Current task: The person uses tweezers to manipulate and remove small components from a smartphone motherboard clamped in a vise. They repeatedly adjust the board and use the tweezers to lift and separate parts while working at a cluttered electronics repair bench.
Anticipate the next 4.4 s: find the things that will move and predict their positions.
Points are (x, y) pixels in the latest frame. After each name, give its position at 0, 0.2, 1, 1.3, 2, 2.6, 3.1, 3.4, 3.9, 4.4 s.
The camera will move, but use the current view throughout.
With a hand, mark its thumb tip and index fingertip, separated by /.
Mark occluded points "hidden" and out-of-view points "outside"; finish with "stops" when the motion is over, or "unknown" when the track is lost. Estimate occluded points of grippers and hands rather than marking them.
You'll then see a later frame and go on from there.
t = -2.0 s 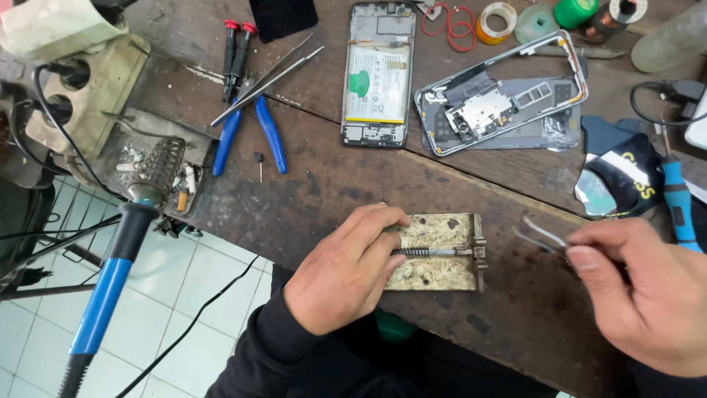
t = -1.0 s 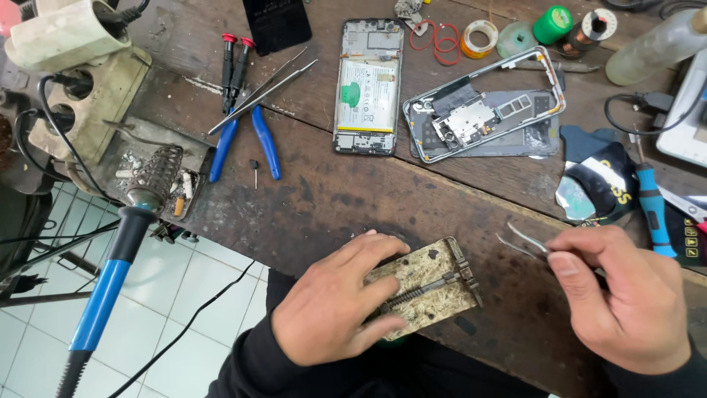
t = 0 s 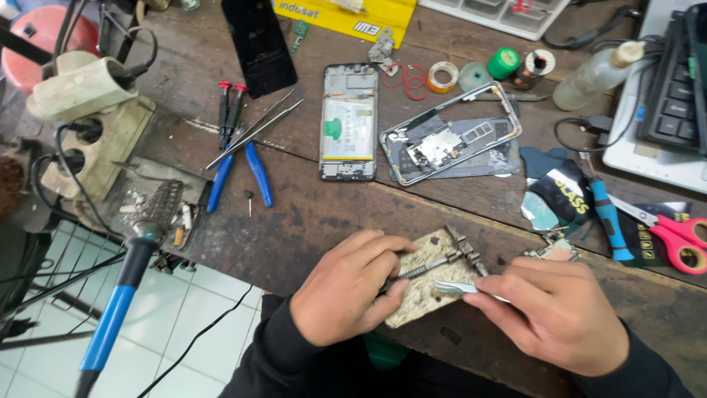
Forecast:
worn beige circuit board vise: (425, 275) (445, 245) (444, 240) (447, 236) (436, 240) (445, 236) (432, 253) (465, 247) (477, 239) (477, 239)
curved metal tweezers: (464, 289) (466, 267) (461, 257) (470, 281) (496, 280) (470, 259) (466, 276) (559, 228) (613, 200) (556, 224)
smartphone motherboard: (556, 249) (556, 249) (556, 249) (556, 249) (556, 249) (556, 249) (556, 249) (556, 249) (560, 260) (494, 263)
left hand: (411, 281)/(389, 280) (429, 253)/(407, 254) (434, 253)/(418, 248) (431, 253)/(416, 243) (431, 251)/(426, 257) (446, 242)/(444, 232) (426, 250)/(426, 239) (448, 236)/(456, 247) (556, 302)/(549, 251) (479, 283)/(472, 244)
right hand: (470, 300)/(483, 286) (471, 278)/(486, 274) (464, 266)/(498, 285) (472, 288)/(497, 293) (512, 287)/(512, 284) (453, 279)/(464, 218) (450, 302)/(461, 271) (551, 240)/(541, 235) (611, 204)/(602, 201) (530, 232)/(525, 219)

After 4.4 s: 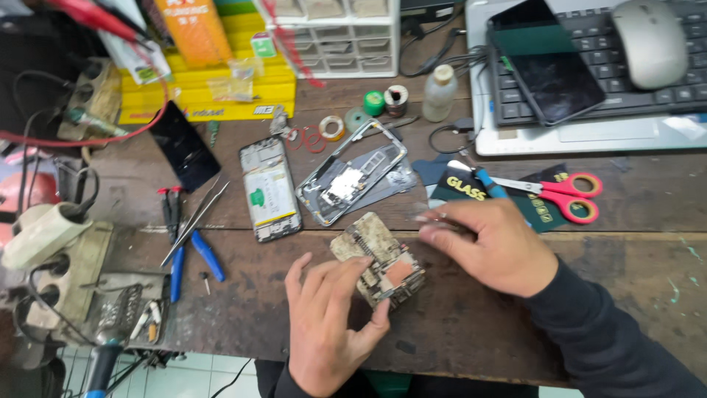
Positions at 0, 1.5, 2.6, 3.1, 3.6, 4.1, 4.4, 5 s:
worn beige circuit board vise: (376, 258) (384, 242) stops
curved metal tweezers: (444, 222) (425, 233) (431, 228) (451, 236) (440, 237) (446, 220) (443, 221) (443, 226)
smartphone motherboard: (395, 273) (389, 265) (379, 245) (340, 260) (377, 270) (400, 268) stops
left hand: (386, 295)/(366, 264) (370, 285)/(363, 249) (400, 271)/(356, 217) (305, 267)/(340, 197) (344, 276)/(377, 217) (391, 288)/(379, 242) (391, 284)/(375, 244) (386, 279)/(373, 239)
right hand: (425, 236)/(422, 225) (411, 253)/(406, 243) (412, 245)/(409, 231) (417, 256)/(410, 234) (405, 256)/(407, 260) (420, 245)/(431, 258) (423, 235)/(424, 253) (425, 244)/(432, 256)

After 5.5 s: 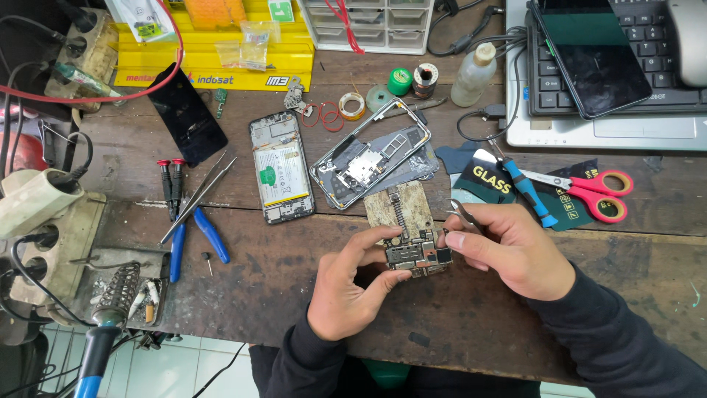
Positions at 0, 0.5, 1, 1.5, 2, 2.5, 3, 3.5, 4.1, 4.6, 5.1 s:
curved metal tweezers: (470, 219) (470, 219) (479, 211) (456, 224) (449, 230) (446, 230) (444, 232) (444, 232) (444, 231) (452, 223) (457, 216)
smartphone motherboard: (418, 254) (418, 254) (429, 240) (410, 253) (411, 257) (410, 258) (408, 257) (408, 257) (409, 257) (412, 249) (416, 244)
left hand: (405, 271)/(394, 231) (407, 271)/(394, 230) (394, 249)/(397, 226) (396, 273)/(394, 228) (396, 278)/(392, 238) (395, 276)/(392, 238) (394, 275)/(391, 240) (394, 276)/(390, 241) (399, 278)/(393, 233) (411, 292)/(388, 215) (403, 283)/(386, 215)
right hand: (450, 237)/(447, 245) (449, 238)/(444, 242) (450, 227)/(472, 243) (436, 238)/(466, 257) (433, 240)/(456, 260) (433, 242)/(460, 264) (432, 244)/(452, 262) (432, 245)/(453, 261) (431, 244)/(455, 261) (434, 234)/(458, 252) (438, 229)/(456, 246)

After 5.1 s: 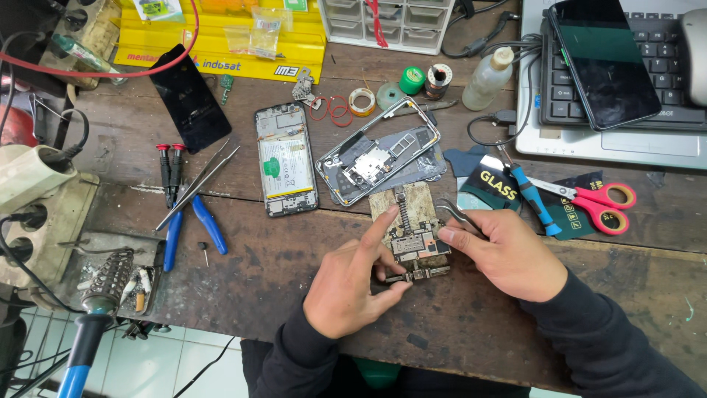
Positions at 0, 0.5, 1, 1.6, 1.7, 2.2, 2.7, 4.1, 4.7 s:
curved metal tweezers: (462, 219) (467, 215) (483, 205) (463, 237) (458, 237) (439, 278) (431, 282) (449, 223) (446, 222)
smartphone motherboard: (419, 244) (422, 239) (431, 222) (415, 259) (414, 256) (397, 261) (398, 262) (413, 256) (411, 256)
left hand: (405, 283)/(394, 213) (408, 284)/(403, 225) (428, 290)/(406, 239) (414, 279)/(398, 231) (412, 277)/(404, 235) (400, 285)/(387, 250) (399, 282)/(388, 251) (409, 280)/(399, 228) (392, 277)/(393, 237)
right hand: (442, 230)/(459, 249) (447, 227)/(458, 248) (459, 214)/(471, 234) (438, 256)/(461, 265) (434, 258)/(452, 267) (437, 275)/(429, 268) (434, 278)/(435, 270) (430, 245)/(425, 232) (432, 242)/(425, 229)

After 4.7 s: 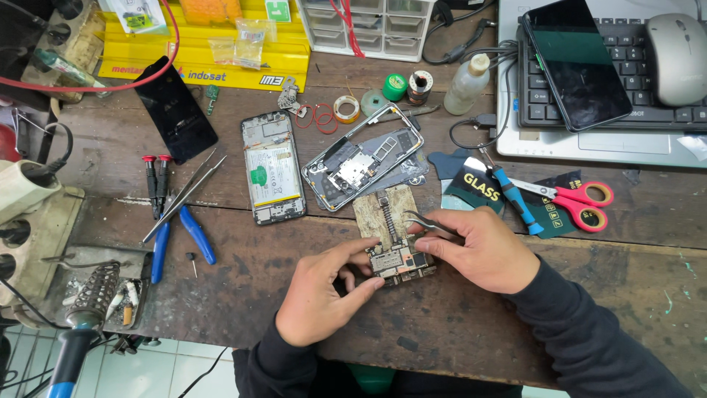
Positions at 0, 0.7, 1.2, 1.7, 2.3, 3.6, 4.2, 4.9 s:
curved metal tweezers: (431, 226) (434, 222) (439, 223) (439, 224) (440, 227) (441, 233) (442, 235) (433, 242)
right hand: (417, 245)/(411, 233) (421, 242)/(422, 235) (423, 243)/(425, 240) (423, 243)/(427, 240) (426, 244)/(425, 236) (431, 258)/(425, 245) (435, 263)/(419, 228) (425, 284)/(404, 213)

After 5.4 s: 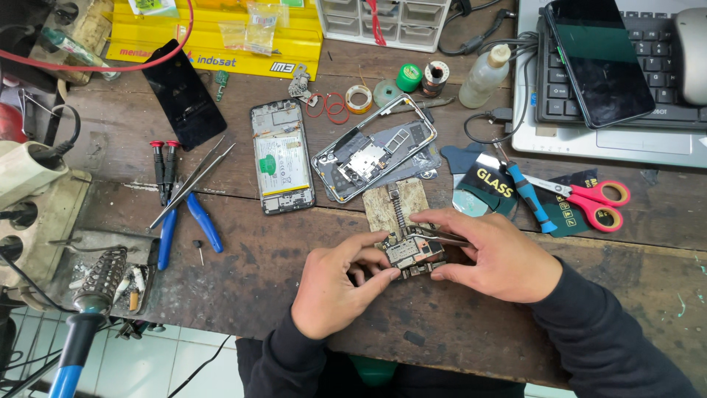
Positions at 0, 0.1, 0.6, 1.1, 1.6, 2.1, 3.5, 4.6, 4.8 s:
curved metal tweezers: (441, 235) (440, 235) (439, 235) (440, 237) (445, 235) (439, 238) (444, 240) (434, 219) (437, 211)
left hand: (395, 272)/(389, 239) (395, 272)/(390, 238) (394, 273)/(390, 239) (395, 273)/(390, 238) (397, 277)/(395, 235) (396, 276)/(394, 236) (405, 284)/(401, 240) stops
right hand: (433, 276)/(411, 221) (431, 276)/(412, 219) (428, 276)/(410, 223) (427, 278)/(410, 225) (435, 265)/(418, 227) (429, 272)/(413, 228) (431, 257)/(420, 235) (416, 225)/(409, 215) (414, 221)/(407, 213)

